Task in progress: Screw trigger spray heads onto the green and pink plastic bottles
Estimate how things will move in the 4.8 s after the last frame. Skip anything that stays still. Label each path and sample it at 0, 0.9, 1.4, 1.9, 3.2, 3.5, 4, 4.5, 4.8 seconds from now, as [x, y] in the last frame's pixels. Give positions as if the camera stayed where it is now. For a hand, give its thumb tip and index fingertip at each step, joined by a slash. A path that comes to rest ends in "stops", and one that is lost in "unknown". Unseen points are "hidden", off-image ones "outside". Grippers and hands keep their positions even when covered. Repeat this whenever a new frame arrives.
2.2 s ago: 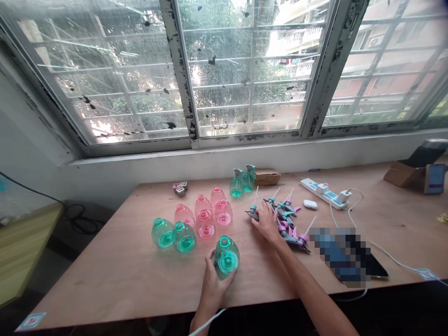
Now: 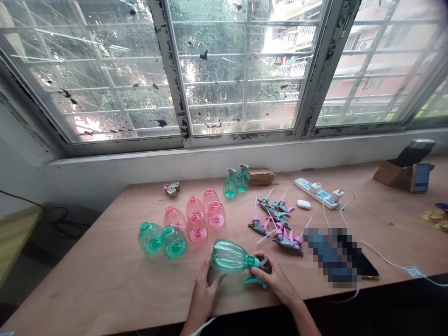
green plastic bottle: [230, 258] [230, 259] [229, 259] [231, 258] [229, 256] [219, 251] [209, 246] [212, 247] [207, 247]
teal and grey trigger spray head: [260, 269] [260, 269] [260, 270] [260, 269] [259, 269] [266, 268] [298, 243] [277, 264] [271, 267]
left hand: [224, 272]/[215, 250] [225, 274]/[214, 251] [222, 271]/[214, 250] [221, 270]/[214, 253] [224, 265]/[216, 250] [215, 261]/[207, 248] [203, 256]/[199, 251] [208, 258]/[201, 248] [203, 257]/[195, 248]
right hand: [252, 269]/[252, 259] [250, 268]/[250, 265] [250, 268]/[250, 263] [250, 267]/[250, 261] [249, 267]/[250, 262] [257, 262]/[256, 258] [288, 239]/[291, 239] [268, 255]/[267, 251] [263, 258]/[261, 255]

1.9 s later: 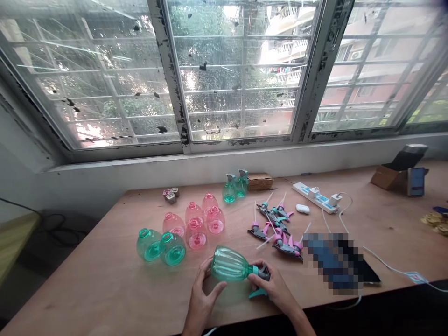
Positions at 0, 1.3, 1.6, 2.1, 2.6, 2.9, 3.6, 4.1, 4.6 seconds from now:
green plastic bottle: [230, 265] [229, 263] [219, 257] [208, 253] [212, 254] [207, 254] [230, 260] [222, 264] [227, 259]
teal and grey trigger spray head: [260, 276] [259, 276] [266, 274] [297, 248] [277, 270] [271, 273] [265, 275] [254, 278] [257, 274]
left hand: [221, 278]/[214, 259] [224, 272]/[216, 257] [215, 268]/[206, 255] [203, 263]/[199, 257] [207, 265]/[200, 254] [202, 264]/[194, 255] [225, 275]/[216, 255] [217, 268]/[208, 255] [221, 274]/[213, 253]
right hand: [250, 274]/[250, 268] [249, 274]/[250, 269] [257, 268]/[256, 264] [288, 245]/[291, 244] [268, 261]/[268, 257] [263, 264]/[261, 261] [255, 269]/[254, 267] [245, 271]/[246, 271] [247, 269]/[248, 270]

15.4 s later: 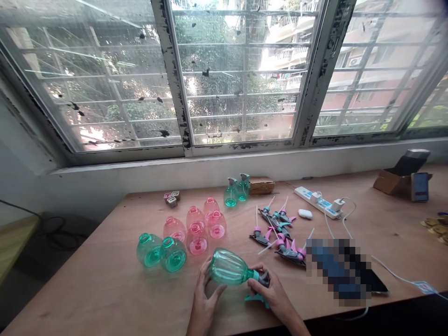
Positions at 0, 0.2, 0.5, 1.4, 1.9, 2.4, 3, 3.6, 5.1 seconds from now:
left hand: [224, 283]/[212, 262] [223, 283]/[212, 264] [222, 282]/[213, 262] [224, 279]/[212, 260] [226, 280]/[211, 262] stops

